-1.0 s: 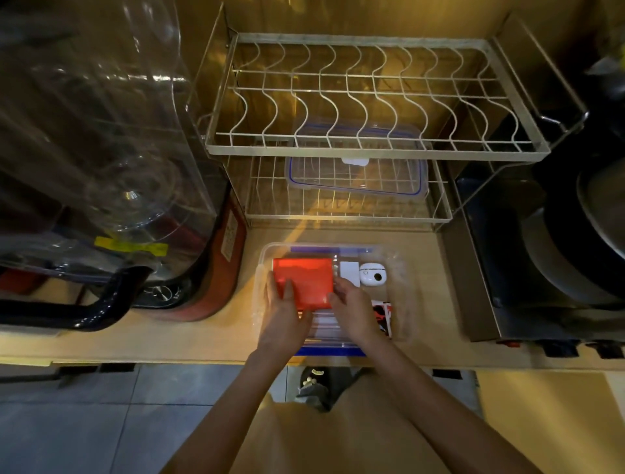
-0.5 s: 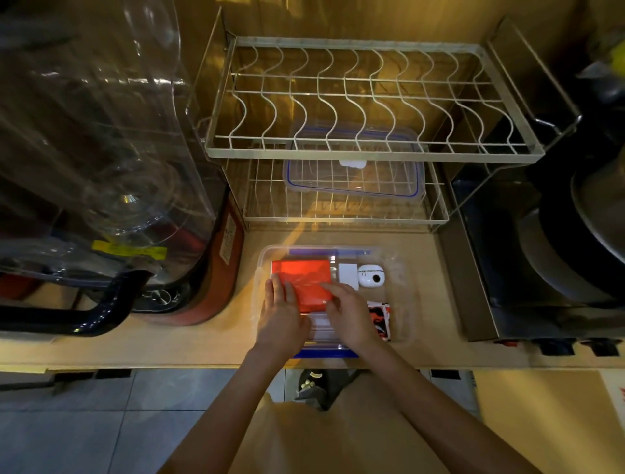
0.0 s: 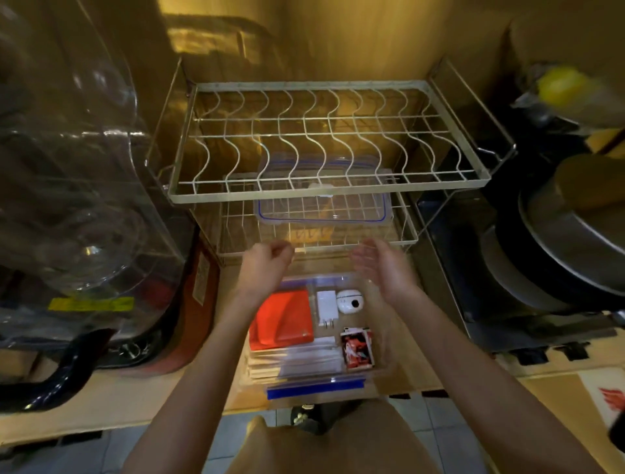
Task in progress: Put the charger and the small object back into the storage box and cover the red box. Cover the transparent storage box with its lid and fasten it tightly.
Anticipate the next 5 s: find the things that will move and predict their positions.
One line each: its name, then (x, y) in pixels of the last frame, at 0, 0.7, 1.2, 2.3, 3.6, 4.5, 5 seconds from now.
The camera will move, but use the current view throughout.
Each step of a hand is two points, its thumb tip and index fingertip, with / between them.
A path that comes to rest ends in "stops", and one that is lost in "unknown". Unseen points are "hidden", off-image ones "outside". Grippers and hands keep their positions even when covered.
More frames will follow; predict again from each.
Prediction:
clear lid with blue rim: (321, 192) (327, 198) (327, 262) (336, 323) (312, 321) stops
left hand: (288, 249)/(294, 253) (276, 233)/(283, 237) (274, 322)/(287, 326) (284, 388)/(279, 327) (245, 357)/(236, 361) (243, 309)/(231, 316) (240, 309)/(235, 318)
right hand: (370, 240)/(356, 244) (374, 236)/(366, 235) (386, 312)/(379, 298) (443, 281)/(418, 274) (375, 309)/(370, 300) (300, 278)/(309, 266) (297, 283)/(306, 274)

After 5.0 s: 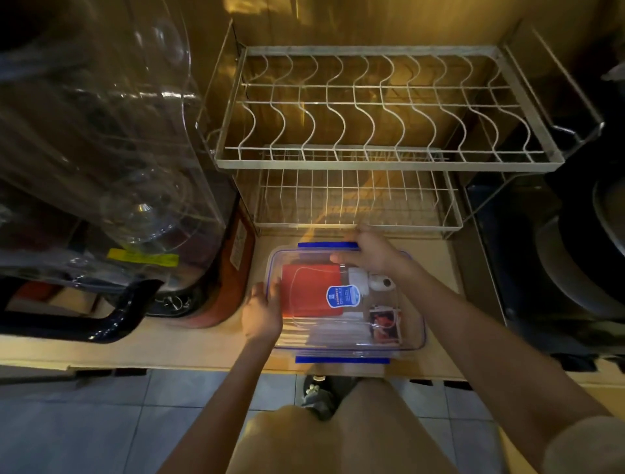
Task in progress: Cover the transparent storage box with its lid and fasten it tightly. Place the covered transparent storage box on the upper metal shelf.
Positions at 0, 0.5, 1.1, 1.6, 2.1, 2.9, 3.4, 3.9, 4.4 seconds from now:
small red box: (311, 290) (311, 290) (311, 290) (311, 290) (311, 290) (311, 290) (323, 277) (337, 91) (314, 70)
clear lid with blue rim: (344, 298) (344, 298) (344, 298) (344, 299) (344, 299) (343, 299) (375, 284) (428, 70) (373, 47)
transparent storage box with blue latches: (342, 305) (343, 305) (343, 305) (343, 306) (344, 307) (344, 305) (372, 292) (407, 124) (366, 93)
left hand: (274, 278)/(267, 286) (275, 277)/(266, 283) (274, 278)/(266, 283) (275, 278)/(266, 284) (275, 276)/(268, 286) (277, 276)/(266, 276) (267, 266)/(268, 253) (243, 28)/(254, 39) (268, 12)/(259, 31)
right hand: (330, 260)/(340, 252) (330, 257)/(339, 245) (344, 390)/(339, 318) (335, 366)/(337, 320) (337, 354)/(334, 328) (396, 297)/(401, 294) (491, 242)/(470, 249) outside/(580, 11) (491, 17)/(466, 44)

